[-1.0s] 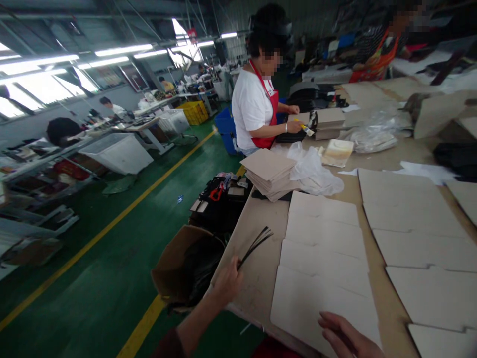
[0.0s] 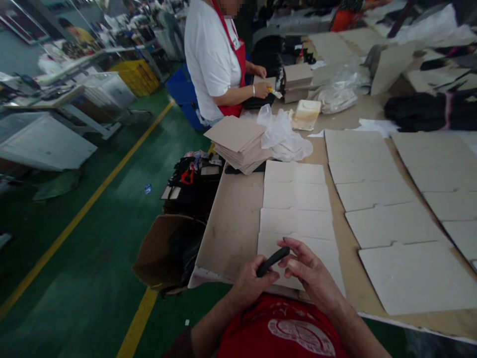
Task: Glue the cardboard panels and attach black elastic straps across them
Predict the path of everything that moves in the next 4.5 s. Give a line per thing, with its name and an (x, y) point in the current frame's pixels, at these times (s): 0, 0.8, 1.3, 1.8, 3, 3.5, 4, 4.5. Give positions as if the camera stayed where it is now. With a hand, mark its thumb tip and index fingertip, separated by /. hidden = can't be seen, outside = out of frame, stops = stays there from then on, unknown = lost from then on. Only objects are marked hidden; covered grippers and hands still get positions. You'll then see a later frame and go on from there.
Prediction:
bunch of black elastic straps: (268, 264) (276, 264) (267, 279) (251, 269) (255, 247) (256, 247) (256, 248) (259, 259)
black elastic strap: hidden hidden (298, 279) (293, 277) (293, 257) (293, 257) (294, 257) (297, 260)
left hand: (276, 276)/(271, 275) (283, 280)/(278, 275) (274, 296)/(266, 286) (255, 278)/(255, 280) (263, 255)/(258, 255) (263, 255)/(259, 255) (263, 255)/(259, 255) (264, 264)/(260, 267)
right hand: (288, 260)/(284, 242) (295, 258)/(289, 244) (314, 277)/(308, 273) (333, 282)/(328, 275) (331, 261)/(333, 261) (331, 260)/(333, 260) (330, 260)/(332, 258) (328, 261)/(333, 262)

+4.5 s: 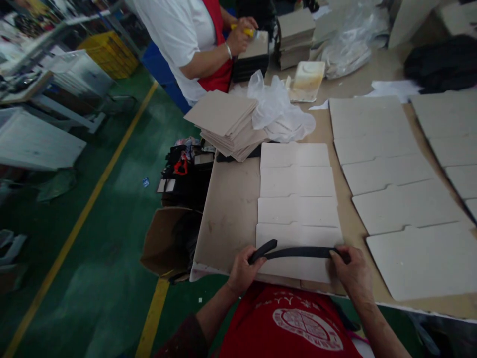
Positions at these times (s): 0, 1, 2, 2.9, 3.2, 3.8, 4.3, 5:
bunch of black elastic straps: (258, 254) (260, 241) (271, 242) (262, 235) (255, 245) (198, 252) (249, 244) (249, 242)
black elastic strap: (298, 252) (298, 250) (298, 249) (299, 249) (295, 258) (240, 259) stops
tabbed cardboard panel: (298, 253) (298, 253) (298, 253) (299, 253) (293, 263) (239, 264) stops
left hand: (263, 258)/(259, 262) (261, 247)/(259, 246) (269, 247)/(267, 246) (268, 248)/(258, 240) (259, 257)/(249, 247) (206, 251)/(200, 247) (245, 248)/(255, 256) (245, 245)/(255, 259)
right hand: (332, 251)/(337, 250) (333, 251)/(336, 250) (329, 251)/(332, 250) (333, 256)/(341, 254) (327, 269)/(334, 267) (275, 264)/(274, 267) (265, 235)/(265, 229) (267, 243)/(267, 232)

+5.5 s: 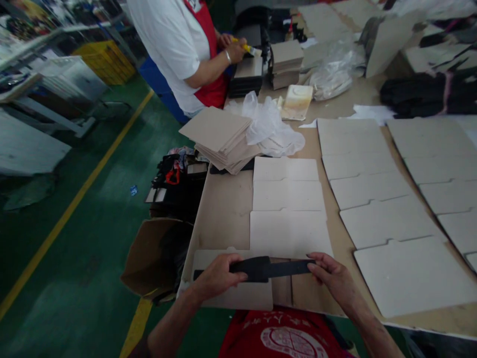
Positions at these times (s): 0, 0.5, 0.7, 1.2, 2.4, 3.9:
bunch of black elastic straps: (242, 266) (253, 227) (255, 227) (256, 226) (256, 226) (258, 235)
black elastic strap: (279, 268) (288, 234) (287, 232) (290, 232) (290, 232) (291, 235)
left hand: (245, 277)/(245, 273) (256, 234)/(257, 231) (258, 233)/(258, 230) (259, 232)/(260, 229) (258, 231)/(259, 228) (257, 240)/(260, 237)
right hand: (308, 263)/(306, 259) (321, 233)/(322, 233) (320, 232)/(321, 231) (322, 232)/(321, 230) (321, 231)/(320, 227) (320, 233)/(323, 230)

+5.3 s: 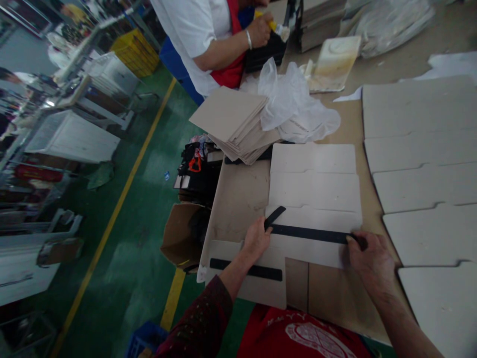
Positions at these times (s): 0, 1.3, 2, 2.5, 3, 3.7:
bunch of black elastic straps: (271, 220) (278, 222) (269, 214) (276, 214) (204, 254) (277, 202)
black elastic strap: (309, 234) (310, 231) (311, 236) (322, 243) (243, 272) (237, 286)
tabbed cardboard panel: (312, 237) (312, 237) (313, 238) (324, 245) (246, 280) (237, 283)
left hand: (270, 228)/(267, 221) (278, 230)/(273, 225) (278, 230)/(262, 217) (286, 227)/(277, 225) (216, 261)/(213, 255) (268, 211)/(270, 194)
right hand: (350, 238)/(354, 234) (340, 235)/(347, 234) (341, 236)/(362, 234) (362, 250)/(375, 255) (289, 268)/(292, 256) (340, 213)/(350, 202)

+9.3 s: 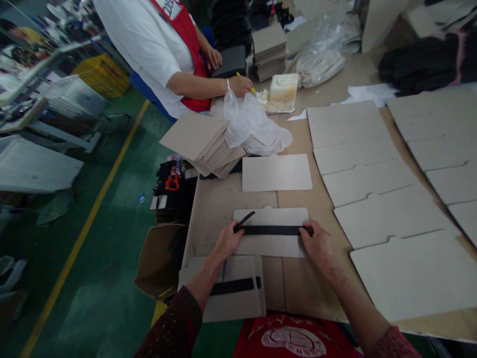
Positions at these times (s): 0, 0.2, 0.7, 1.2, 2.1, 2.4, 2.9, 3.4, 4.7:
bunch of black elastic straps: (240, 224) (241, 225) (238, 232) (239, 225) (241, 223) (239, 222) (245, 225) (246, 225) (265, 231)
left hand: (244, 230)/(245, 226) (243, 232)/(245, 227) (240, 237)/(245, 233) (241, 232)/(242, 228) (242, 231)/(240, 226) (241, 230)/(237, 223) (246, 231)/(242, 229) (247, 231)/(242, 229) (265, 235)/(266, 226)

